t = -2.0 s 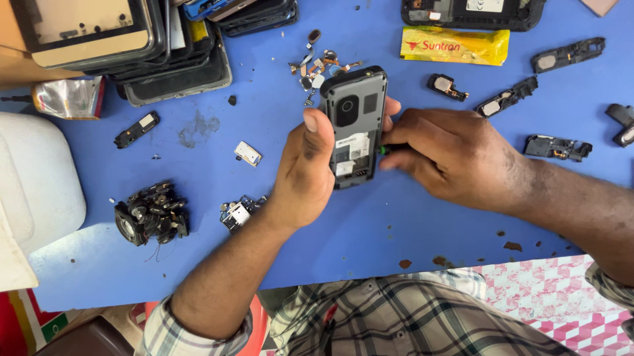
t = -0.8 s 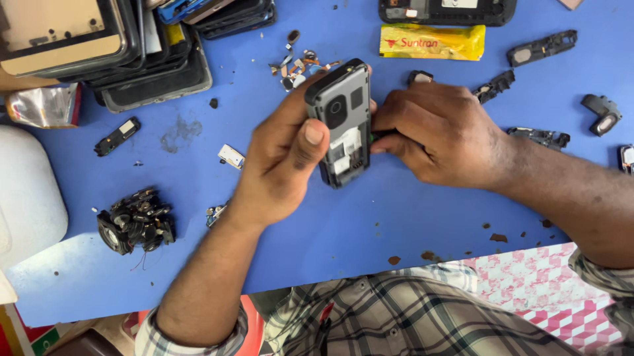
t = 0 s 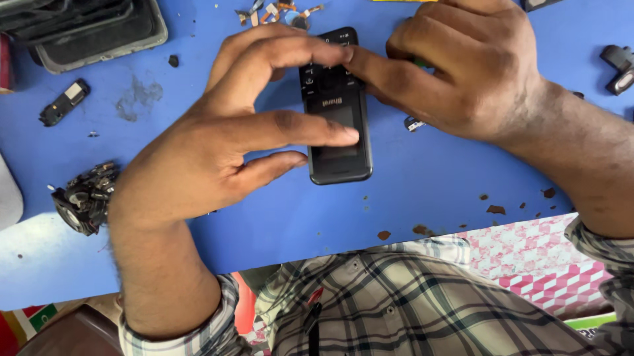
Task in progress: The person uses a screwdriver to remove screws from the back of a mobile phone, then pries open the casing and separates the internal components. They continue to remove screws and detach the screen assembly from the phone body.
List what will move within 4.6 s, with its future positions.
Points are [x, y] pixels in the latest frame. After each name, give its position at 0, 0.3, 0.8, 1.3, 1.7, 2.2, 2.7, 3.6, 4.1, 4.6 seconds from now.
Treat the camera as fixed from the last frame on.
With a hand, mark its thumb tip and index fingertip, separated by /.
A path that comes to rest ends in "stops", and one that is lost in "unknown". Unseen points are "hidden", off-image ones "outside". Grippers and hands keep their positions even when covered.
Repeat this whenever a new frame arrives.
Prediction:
black and grey keypad mobile phone: [335, 106] [327, 114] [361, 85] [448, 51] [463, 19] outside [430, 7] [406, 72] [382, 30] [308, 33]
green and black screwdriver: [422, 62] [386, 78] hidden hidden hidden hidden hidden hidden [421, 81] [367, 72]
left hand: [306, 168]/[349, 138] [231, 52]/[237, 33] [345, 193]/[297, 26] unknown
right hand: [372, 77]/[357, 59] [366, 79]/[343, 81] [410, 58]/[392, 41] [430, 33]/[430, 19] [433, 23]/[426, 24] [441, 20]/[441, 12] [428, 24]/outside [394, 67]/[385, 29] [383, 82]/[386, 50] [379, 83]/[377, 52]

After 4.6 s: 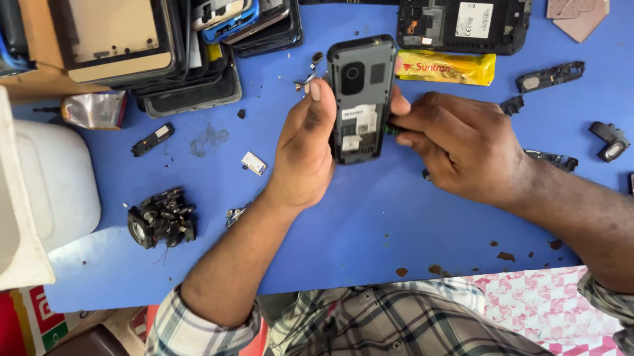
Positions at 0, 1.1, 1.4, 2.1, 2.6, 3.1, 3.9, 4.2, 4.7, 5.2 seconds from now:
black and grey keypad mobile phone: [360, 101] [341, 109] [341, 96] [390, 102] [396, 104] [390, 103] [392, 104] [403, 122] [418, 140] [409, 85]
green and black screwdriver: [394, 129] [407, 141] [422, 101] [436, 105] [435, 106] [435, 113] [432, 112] [444, 113] [447, 129] [437, 96]
left hand: [316, 85]/[386, 86] [289, 99]/[365, 82] [310, 105]/[339, 61] [394, 136]/[373, 69] [396, 141]/[381, 70] [388, 139]/[371, 77] [389, 136]/[371, 78] [403, 162]/[392, 88] [413, 173]/[416, 86] [419, 149]/[397, 83]
right hand: [403, 137]/[403, 116] [400, 156]/[409, 133] [415, 118]/[422, 88] [397, 158]/[415, 82] [403, 153]/[416, 83] [395, 162]/[414, 84] [398, 168]/[419, 84] [405, 157]/[440, 83] [417, 176]/[441, 93] [431, 143]/[426, 80]

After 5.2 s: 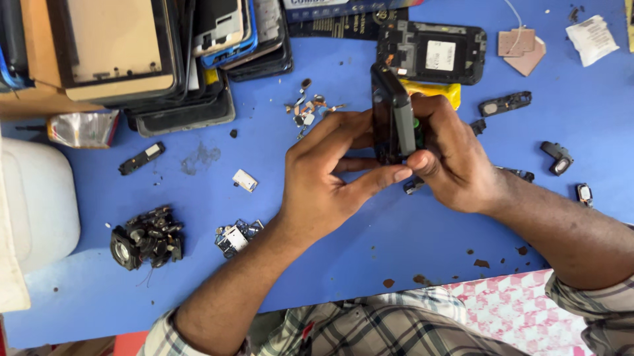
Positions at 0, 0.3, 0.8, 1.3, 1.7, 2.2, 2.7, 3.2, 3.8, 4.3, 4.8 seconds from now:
black and grey keypad mobile phone: [393, 117] [392, 113] [389, 111] [390, 115] [389, 163] [402, 182] [401, 187] [398, 184] [403, 174] [397, 164] [400, 151]
green and black screwdriver: [417, 126] [417, 124] [412, 125] [421, 131] [442, 174] [451, 202] [456, 212] [451, 200] [426, 177] [423, 160] [430, 141]
left hand: [405, 173]/[383, 116] [405, 168]/[379, 120] [398, 164]/[381, 110] [398, 170]/[388, 118] [385, 195]/[412, 140] [404, 262]/[423, 161] [396, 246]/[413, 170] [380, 217]/[398, 144] [388, 206]/[386, 137] [400, 204]/[394, 116] [406, 182]/[389, 126]
right hand: [414, 167]/[406, 112] [410, 161]/[405, 108] [408, 162]/[405, 111] [404, 169]/[414, 108] [390, 204]/[447, 138] [389, 205]/[447, 161] [390, 209]/[447, 165] [396, 211]/[441, 152] [398, 216]/[424, 141] [402, 217]/[405, 137] [415, 167]/[405, 124]

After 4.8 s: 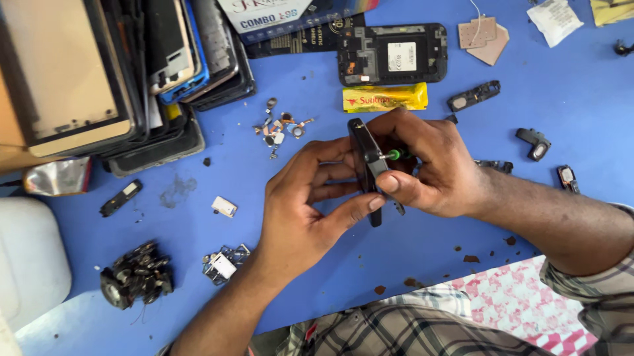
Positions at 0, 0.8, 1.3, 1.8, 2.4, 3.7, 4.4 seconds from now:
black and grey keypad mobile phone: [369, 168] [367, 170] [376, 169] [382, 167] [382, 155] [369, 154] [376, 159]
green and black screwdriver: [397, 154] [395, 155] [403, 157] [411, 158] [411, 144] [398, 169] [407, 171]
left hand: [377, 201]/[355, 145] [366, 195]/[356, 149] [370, 200]/[363, 148] [380, 214]/[363, 145] [388, 205]/[367, 156] [371, 207]/[359, 138] [370, 211]/[372, 142]
right hand: [384, 185]/[373, 137] [370, 202]/[382, 136] [370, 214]/[389, 141] [382, 197]/[394, 134] [398, 164]/[380, 111] [362, 196]/[378, 132] [369, 195]/[390, 137]

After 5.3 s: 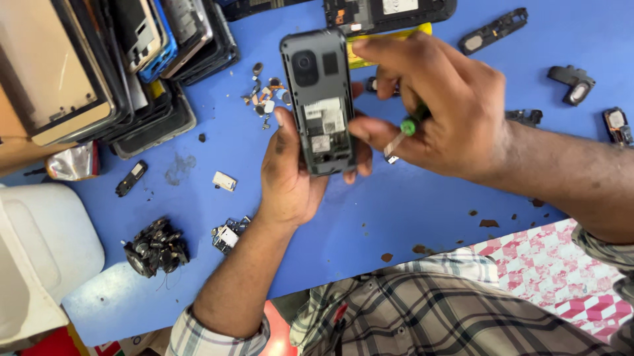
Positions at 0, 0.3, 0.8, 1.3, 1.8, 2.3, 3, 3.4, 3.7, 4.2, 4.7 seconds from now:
black and grey keypad mobile phone: [320, 103] [303, 95] [288, 96] [282, 97] [241, 91] [196, 98] [221, 108] [231, 111] [240, 114] [219, 106] [220, 100]
green and black screwdriver: [411, 125] [389, 178] [384, 172] [391, 173] [383, 113] [314, 134] [314, 140] [329, 123] [334, 119] [337, 123] [358, 98]
left hand: [270, 115]/[353, 105] [278, 113]/[320, 91] [271, 121]/[303, 93] [244, 111]/[303, 89] [190, 110]/[267, 72] [146, 122]/[222, 87] [157, 131]/[240, 103] [170, 123]/[241, 100] [192, 123]/[249, 101] [203, 132]/[216, 72] [233, 134]/[216, 76]
right hand: [352, 128]/[367, 55] [342, 180]/[326, 131] [337, 154]/[329, 122] [335, 155]/[334, 119] [366, 127]/[367, 77] [333, 134]/[318, 132] [341, 149]/[313, 139] [341, 139]/[324, 112] [342, 128]/[332, 106] [339, 133]/[330, 106] [350, 111]/[346, 83]

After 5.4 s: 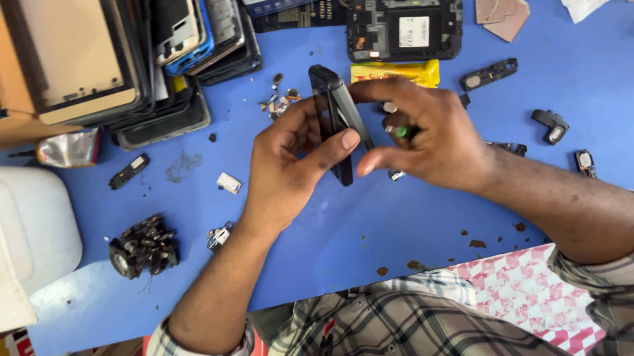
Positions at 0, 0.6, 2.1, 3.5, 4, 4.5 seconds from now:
black and grey keypad mobile phone: [337, 121] [352, 124] [364, 106] [371, 117] [420, 123] hidden
green and black screwdriver: [401, 131] [403, 128] [401, 135] [445, 112] hidden hidden
left hand: [351, 137]/[341, 106] [357, 139]/[336, 98] [383, 139]/[339, 91] [373, 159]/[357, 104] [415, 153]/[410, 92] unknown
right hand: [362, 165]/[362, 89] [374, 131]/[366, 99] [380, 125]/[396, 103] [392, 149]/[388, 83] [378, 146]/[376, 104] unknown

